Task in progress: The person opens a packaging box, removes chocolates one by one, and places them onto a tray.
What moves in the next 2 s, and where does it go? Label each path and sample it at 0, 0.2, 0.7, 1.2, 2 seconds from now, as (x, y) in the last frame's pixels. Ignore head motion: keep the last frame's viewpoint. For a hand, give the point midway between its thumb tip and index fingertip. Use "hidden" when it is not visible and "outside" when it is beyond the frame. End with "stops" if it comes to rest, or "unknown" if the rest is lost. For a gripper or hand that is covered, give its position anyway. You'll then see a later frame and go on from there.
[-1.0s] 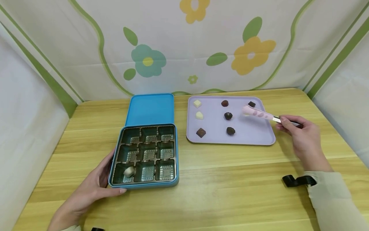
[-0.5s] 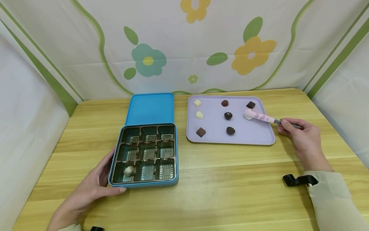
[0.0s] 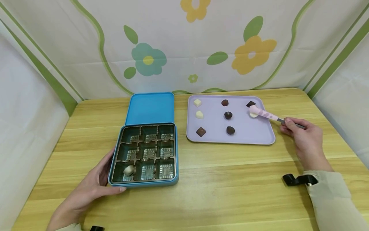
pink-tipped tongs: (276, 118) (274, 118) (277, 117) (279, 115) (224, 115)
right hand: (287, 118) (285, 118) (290, 116) (292, 115) (234, 113)

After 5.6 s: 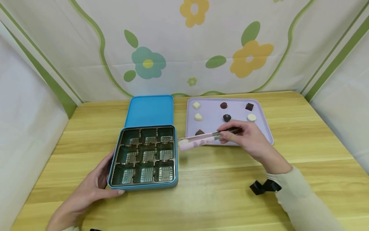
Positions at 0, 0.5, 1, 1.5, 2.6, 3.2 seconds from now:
pink-tipped tongs: (210, 137) (253, 139) (278, 134) (281, 134) (288, 132) (246, 146)
oval white chocolate: (184, 142) (226, 136) (250, 128) (251, 132) stops
right hand: (220, 133) (264, 137) (291, 135) (294, 135) (301, 131) (257, 144)

